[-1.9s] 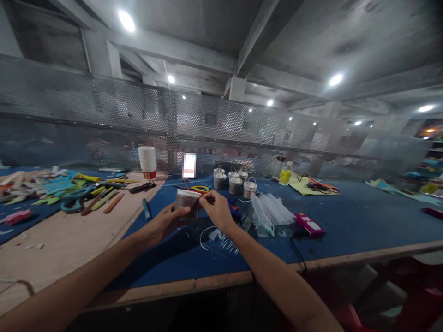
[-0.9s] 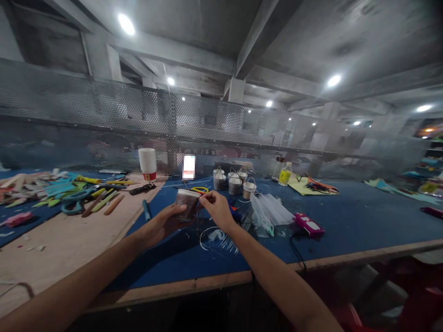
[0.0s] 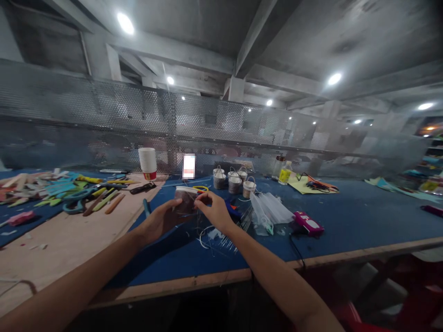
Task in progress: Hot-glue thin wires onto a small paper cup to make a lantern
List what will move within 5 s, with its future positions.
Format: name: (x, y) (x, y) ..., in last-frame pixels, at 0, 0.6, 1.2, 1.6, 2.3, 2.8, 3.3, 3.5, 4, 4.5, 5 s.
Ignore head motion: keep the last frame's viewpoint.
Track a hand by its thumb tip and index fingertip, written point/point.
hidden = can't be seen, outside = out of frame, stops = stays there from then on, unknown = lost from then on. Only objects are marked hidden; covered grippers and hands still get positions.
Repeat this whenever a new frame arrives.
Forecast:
blue hot glue gun: (233, 211) (227, 207) (227, 195) (216, 195) (210, 202) (209, 202) (209, 202) stops
right hand: (196, 202)/(197, 202) (226, 202)/(230, 199) (226, 197)/(227, 197) (208, 203)/(208, 205) (203, 211)/(212, 212) (203, 211)/(215, 213) (204, 210)/(215, 213) (205, 210)/(216, 213) (205, 209)/(217, 212) stops

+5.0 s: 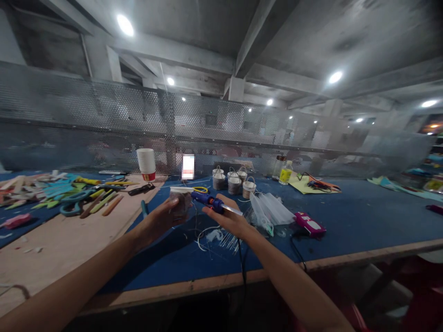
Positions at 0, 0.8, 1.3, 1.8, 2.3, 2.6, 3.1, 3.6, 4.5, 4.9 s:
blue hot glue gun: (209, 201) (209, 201) (210, 201) (210, 200) (218, 200) (220, 209) (227, 212) stops
left hand: (181, 199)/(188, 197) (180, 199)/(188, 196) (179, 199)/(189, 197) (178, 197)/(188, 197) (178, 199)/(186, 196) (182, 202)/(187, 197) (187, 206)/(188, 198) (188, 204)/(192, 197) (187, 206)/(194, 199) (185, 206)/(196, 201)
right hand: (205, 209)/(217, 212) (205, 209)/(217, 212) (206, 208)/(217, 211) (206, 208)/(217, 210) (218, 207)/(223, 201) (223, 213)/(227, 207) (188, 206)/(194, 204) (198, 199)/(202, 200) stops

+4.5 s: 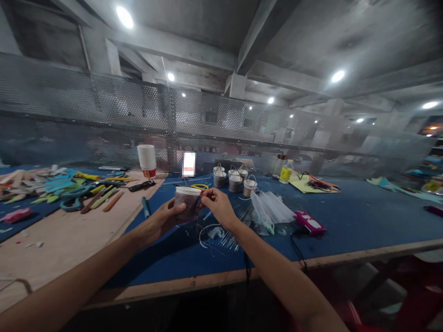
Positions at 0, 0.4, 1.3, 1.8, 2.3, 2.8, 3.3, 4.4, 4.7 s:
blue hot glue gun: (229, 209) (229, 209) (229, 209) (229, 209) (229, 209) (224, 207) (221, 206) (209, 200) (207, 201)
left hand: (189, 203)/(196, 196) (187, 203)/(198, 199) (189, 203)/(199, 202) (194, 208)/(197, 206) (187, 201)/(197, 199) (182, 199)/(191, 196) stops
right hand: (200, 197)/(203, 197) (200, 197)/(202, 198) (197, 198)/(201, 199) (197, 200)/(201, 201) (196, 201)/(200, 199) (203, 200)/(202, 197) (222, 210)/(227, 205) (203, 209)/(212, 212) (202, 211)/(212, 214)

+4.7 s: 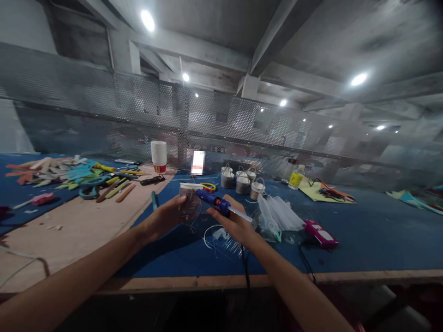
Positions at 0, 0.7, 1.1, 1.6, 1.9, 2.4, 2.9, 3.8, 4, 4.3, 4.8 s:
blue hot glue gun: (215, 201) (214, 202) (216, 202) (218, 202) (218, 201) (219, 200) (220, 200) (227, 208) (238, 213) stops
right hand: (210, 210)/(219, 215) (210, 212)/(220, 218) (212, 211)/(223, 218) (213, 210)/(223, 216) (213, 210)/(222, 215) (214, 208)/(223, 213) (214, 207)/(223, 212) (230, 212)/(235, 206) (215, 204)/(217, 201) (194, 203)/(199, 202) (206, 199)/(206, 199)

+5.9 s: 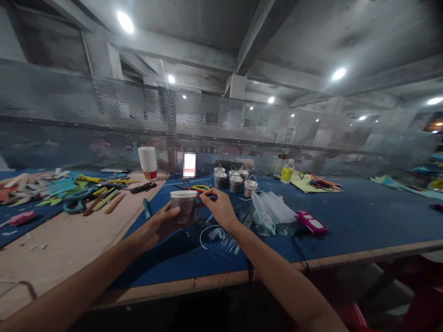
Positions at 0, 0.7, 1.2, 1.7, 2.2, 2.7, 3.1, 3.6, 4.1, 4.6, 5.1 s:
blue hot glue gun: (232, 213) (232, 213) (232, 213) (232, 213) (232, 213) (232, 213) (232, 213) (220, 209) (223, 204) (220, 193) (219, 204)
left hand: (183, 206)/(193, 198) (182, 208)/(192, 197) (186, 205)/(196, 201) (185, 207)/(193, 200) (189, 207)/(198, 202) (192, 211)/(197, 203) (188, 206)/(194, 200) (178, 203)/(187, 198) stops
right hand: (200, 195)/(202, 198) (199, 196)/(201, 199) (201, 195)/(203, 199) (203, 195)/(204, 199) (196, 198)/(199, 201) (198, 199)/(200, 202) (192, 204)/(194, 203) (221, 211)/(226, 204) (225, 208)/(230, 207) (222, 197)/(224, 192) (222, 209)/(225, 204)

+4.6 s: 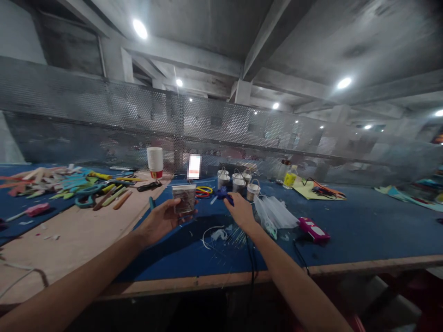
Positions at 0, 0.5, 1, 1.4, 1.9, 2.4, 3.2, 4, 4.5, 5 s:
blue hot glue gun: (224, 195) (222, 206) (227, 189) (216, 202) stops
right hand: (226, 198)/(227, 194) (225, 211)/(228, 206) (221, 196)/(221, 197) (210, 210)/(215, 211) (209, 211)/(214, 212) (209, 212)/(218, 215) (211, 210)/(218, 212) stops

